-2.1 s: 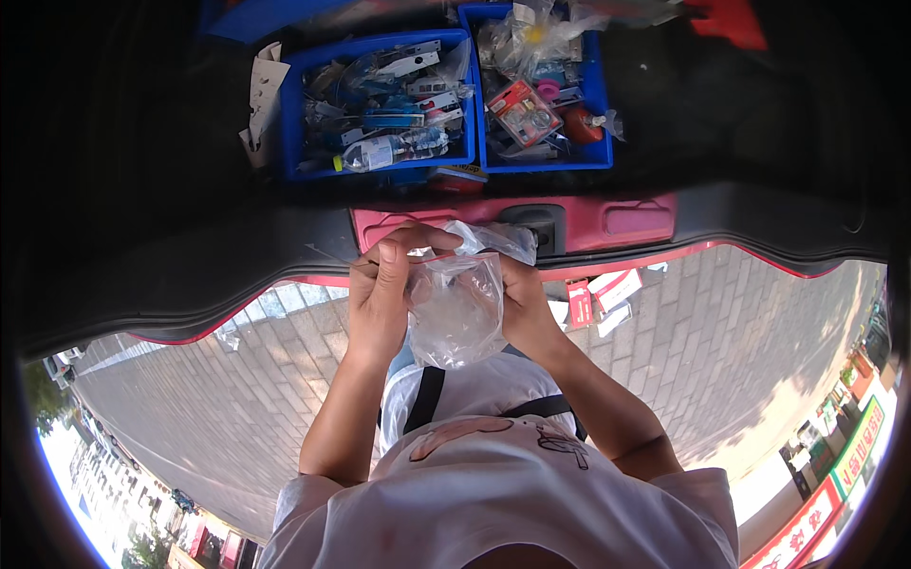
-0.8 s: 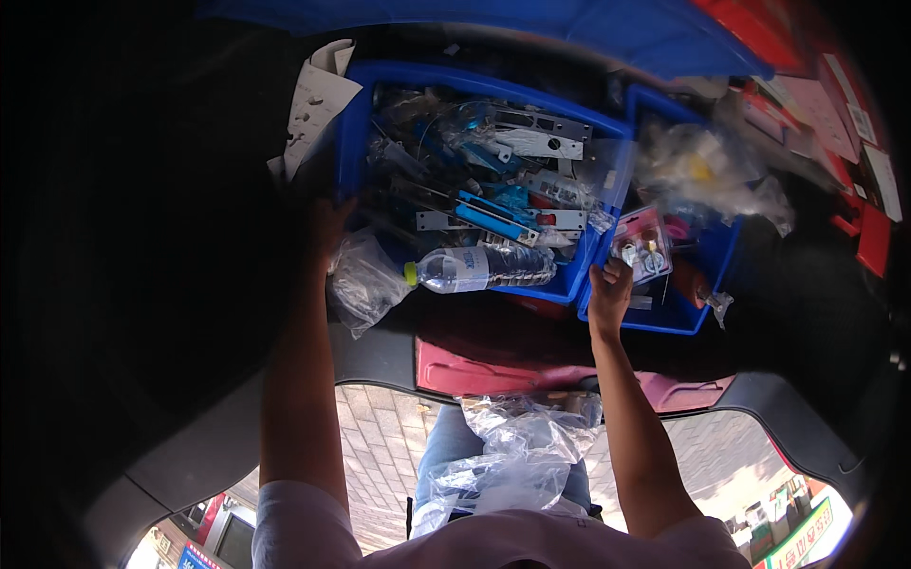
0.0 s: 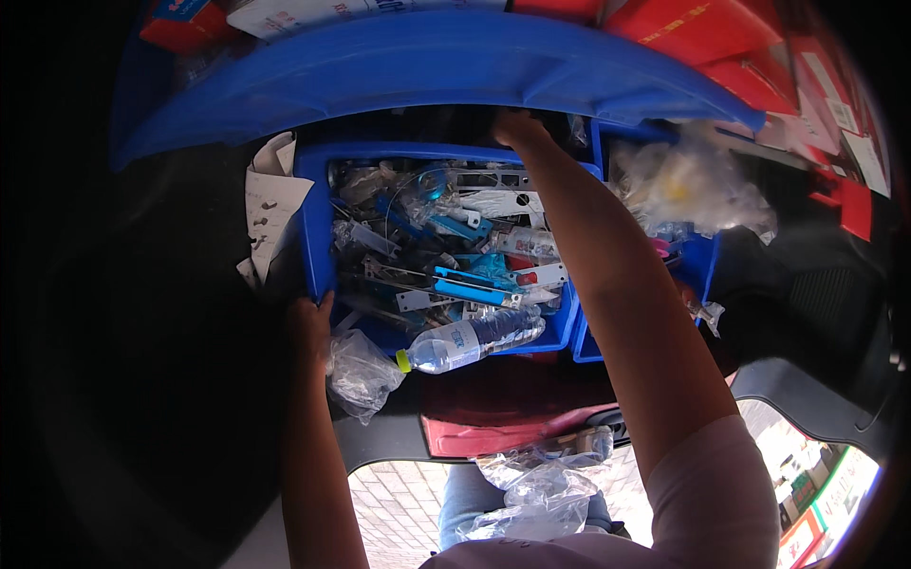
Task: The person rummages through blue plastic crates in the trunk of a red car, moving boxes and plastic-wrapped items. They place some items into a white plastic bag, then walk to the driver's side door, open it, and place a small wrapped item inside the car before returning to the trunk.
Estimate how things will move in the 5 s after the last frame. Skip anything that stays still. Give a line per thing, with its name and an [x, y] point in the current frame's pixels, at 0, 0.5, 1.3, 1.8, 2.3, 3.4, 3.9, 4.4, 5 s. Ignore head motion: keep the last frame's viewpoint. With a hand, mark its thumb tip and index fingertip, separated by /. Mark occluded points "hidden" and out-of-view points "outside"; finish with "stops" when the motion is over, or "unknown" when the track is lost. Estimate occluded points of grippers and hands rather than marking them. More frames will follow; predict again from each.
clear zip bag with red seal: [363, 374] [362, 370] [360, 369] [357, 359] [348, 357] [478, 525] [461, 470] [462, 482] [465, 486]
small crumpled clear plastic packet: hidden hidden hidden [581, 132] [688, 283] [444, 496] [472, 400] [469, 411] [473, 407]
yellow and white defaun tin: hidden hidden hidden hidden hidden hidden hidden [526, 362] [567, 423]
left hand: [330, 291]/[317, 311] [331, 285]/[316, 308] [332, 284]/[315, 306] [336, 278]/[316, 298] [332, 280]/[311, 288] [460, 494]/[448, 486] [467, 405]/[462, 398] [462, 414]/[457, 408] [469, 410]/[463, 408]
right hand: [489, 122]/[505, 104] [539, 133]/[521, 130] [577, 132]/[576, 115] [613, 153]/[614, 138] [719, 307]/[720, 302] [558, 434]/[568, 402] [531, 351]/[537, 332] [544, 363]/[540, 355] [592, 443]/[601, 423]

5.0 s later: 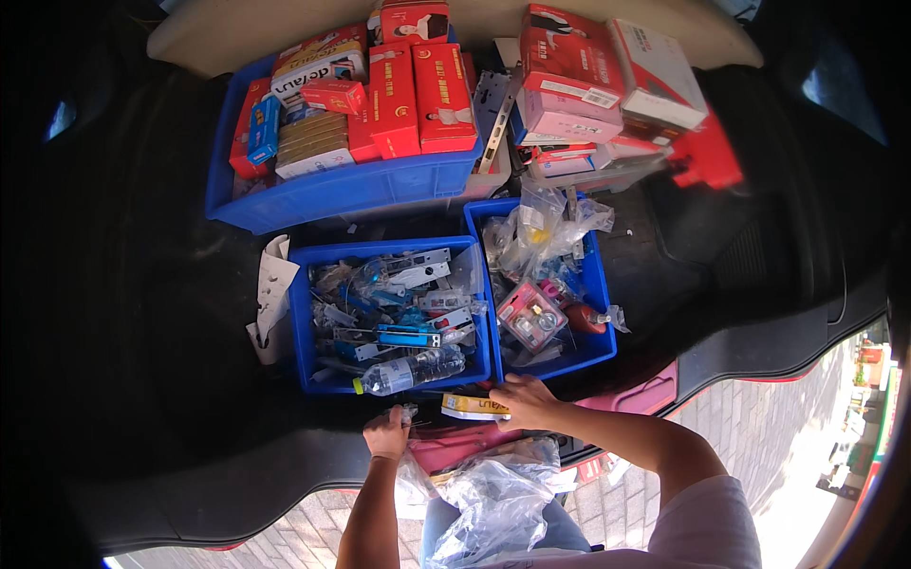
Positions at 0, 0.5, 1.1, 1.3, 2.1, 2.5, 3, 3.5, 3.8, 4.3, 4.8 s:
clear zip bag with red seal: [413, 486] [407, 491] [402, 496] [397, 494] [404, 490] [407, 488] [408, 491] [418, 474] [420, 466] [423, 469] [413, 482]
small crumpled clear plastic packet: [407, 414] [406, 425] [402, 434] [397, 431] [403, 424] [405, 422] [403, 421] [410, 409] [406, 407] [409, 404] [406, 412]
yellow and white defaun tin: [475, 408] [408, 242] [211, 138] [227, 141] [230, 137] [230, 137] [230, 137] [230, 137] [230, 137] hidden hidden
small blue carton: [263, 128] [263, 128] [263, 128] [263, 128] [254, 138] [257, 148] [314, 102] [612, 197] [599, 269] [587, 280] [587, 280]
small red carton: [333, 95] [333, 95] [333, 95] [333, 95] [333, 95] [333, 95] [464, 128] [586, 180] [587, 258] [582, 265] [582, 265]
black strap: hidden [428, 373] hidden hidden hidden [283, 188] [408, 64] [503, 165] [550, 226] [600, 304] [562, 414]
left hand: [406, 418]/[398, 412] [404, 434]/[394, 429] [400, 441]/[392, 439] [397, 441]/[389, 436] [397, 432]/[391, 426] [401, 428]/[392, 422] [401, 426]/[393, 419] [411, 412]/[401, 399] [410, 407]/[400, 397] [411, 402]/[403, 393] [407, 414]/[398, 402]
right hand: [502, 422]/[500, 400] [444, 240]/[400, 257] [177, 140]/[215, 126] [191, 150]/[221, 127] [217, 177]/[256, 125] [226, 174]/[249, 134] [322, 113]/[323, 77] [573, 207]/[597, 197] [578, 264]/[596, 268] [610, 297]/[608, 280] [596, 393]/[609, 360]

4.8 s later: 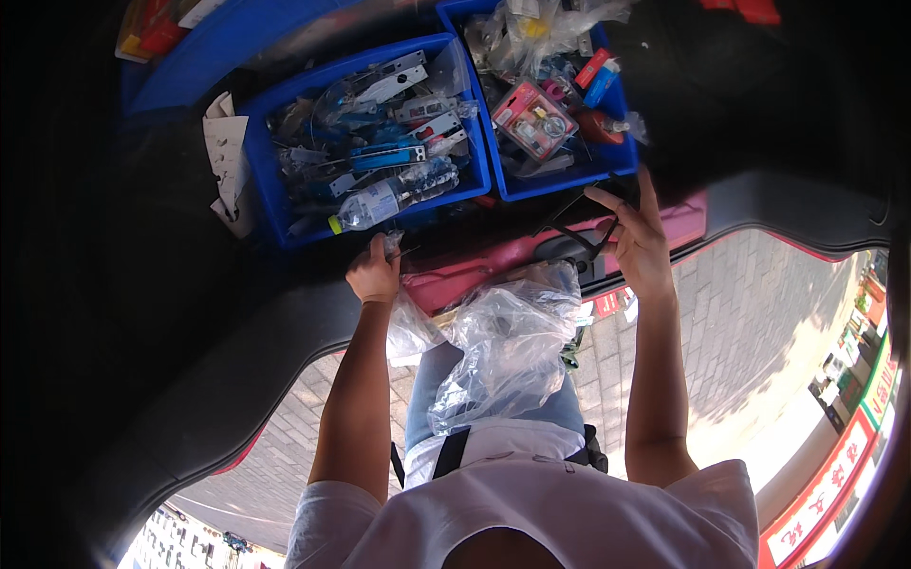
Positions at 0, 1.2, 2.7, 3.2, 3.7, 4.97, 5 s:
clear zip bag with red seal: [410, 330] [408, 328] [413, 326] [429, 327] [420, 313] [415, 325] [417, 328]
small crumpled clear plastic packet: [391, 245] [387, 243] [374, 275] [403, 268] [414, 279] stops
red carton with open white flap: [606, 304] [606, 304] [610, 256] hidden hidden hidden hidden
left hand: [393, 247]/[380, 234] [394, 240]/[380, 232] [386, 268]/[373, 262] [411, 261]/[400, 254] [418, 270]/[403, 262] stops
right hand: [627, 204]/[640, 165] [620, 300]/[630, 279] [617, 260]/[622, 249] [536, 223]/[525, 213] [485, 233]/[484, 231] [487, 210]/[483, 209] [485, 207]/[479, 204]

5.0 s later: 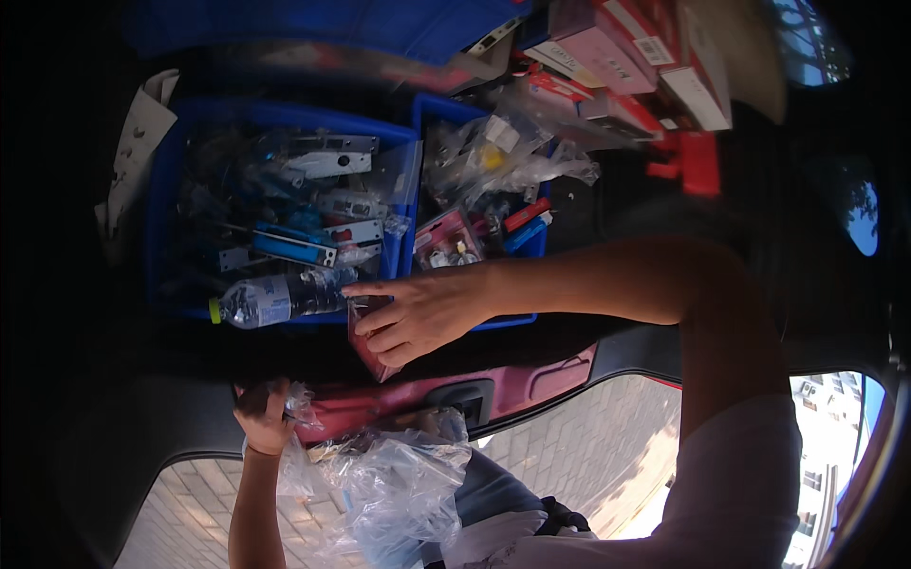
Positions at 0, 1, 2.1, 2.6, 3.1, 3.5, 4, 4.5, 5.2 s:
clear zip bag with red seal: [299, 471] [292, 494] [290, 499] [282, 501] [281, 480] [290, 477] [303, 468] [300, 463] [277, 472]
small crumpled clear plastic packet: [299, 404] [298, 413] [298, 420] [290, 420] [299, 397] [299, 403] [297, 391] [301, 395] [306, 401]
left hand: [308, 396]/[287, 377] [289, 413]/[280, 396] [284, 422]/[279, 404] [275, 420]/[274, 406] [279, 402]/[274, 384] [286, 403]/[280, 381] [299, 385]/[285, 367] [299, 388]/[288, 372] [284, 402]/[285, 384]

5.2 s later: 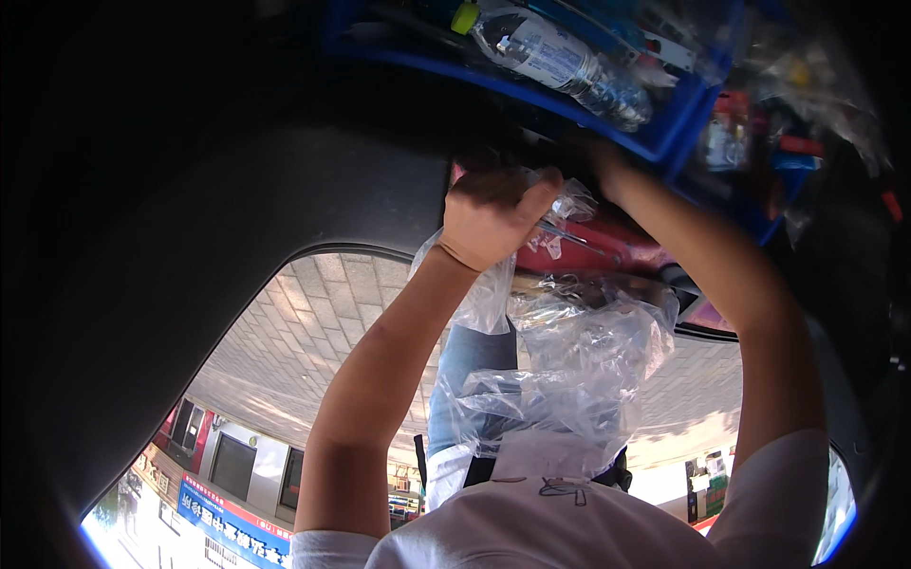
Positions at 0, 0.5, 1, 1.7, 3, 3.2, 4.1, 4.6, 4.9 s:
clear zip bag with red seal: [480, 294] [501, 306] [485, 318] [466, 320] [525, 289] [549, 282] [584, 280] [568, 289] [566, 282]
small crumpled clear plastic packet: [569, 206] [547, 210] [560, 217] [554, 236] [554, 208] [563, 201] [594, 182] [578, 178] [564, 180]
blue mortise lock body: hidden [694, 148] [752, 114] stops
left hand: [526, 199]/[553, 174] [538, 210]/[535, 176] [547, 221]/[547, 190] [532, 231]/[539, 204] [564, 201]/[552, 169] [573, 193]/[563, 162] [606, 175]/[594, 148] [592, 170]/[580, 146] [576, 173]/[563, 147]
right hand: [567, 151]/[565, 147] [757, 184]/[752, 171] [586, 193]/[573, 169] [506, 162]/[499, 144] [584, 160]/[572, 147] [554, 148]/[540, 133] [675, 183]/[667, 179] [699, 215]/[683, 195] [658, 178]/[646, 160]

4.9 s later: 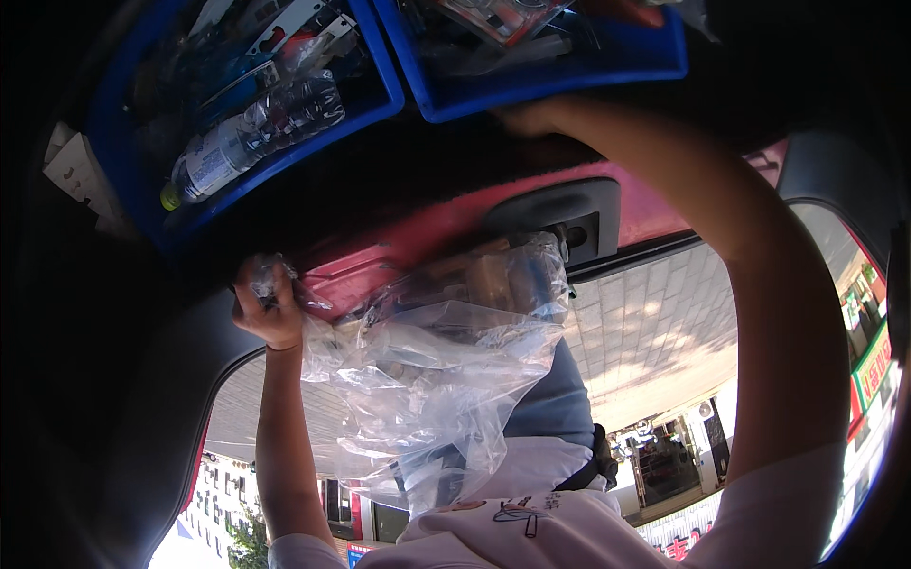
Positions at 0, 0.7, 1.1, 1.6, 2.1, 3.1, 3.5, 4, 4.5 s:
clear zip bag with red seal: [325, 353] [300, 364] [305, 373] [296, 376] [297, 383] [273, 403] hidden outside [613, 500]
small crumpled clear plastic packet: [268, 280] [289, 302] [296, 302] [292, 307] [290, 307] [234, 312] hidden hidden [204, 565]
blue lock body in clear wrap: hidden hidden hidden hidden hidden [467, 9] outside stops
pink and white paper packaging: hidden hidden hidden hidden hidden [361, 75] outside outside [622, 545]
left hand: [276, 263]/[252, 256] [294, 290]/[264, 279] [291, 295]/[269, 283] [286, 295]/[264, 282] [285, 304]/[261, 287] [237, 294]/[215, 279] unknown
right hand: [492, 115]/[478, 100] [457, 139]/[451, 134] [460, 149]/[452, 139] [442, 145]/[436, 141] [435, 173]/[437, 173] unknown

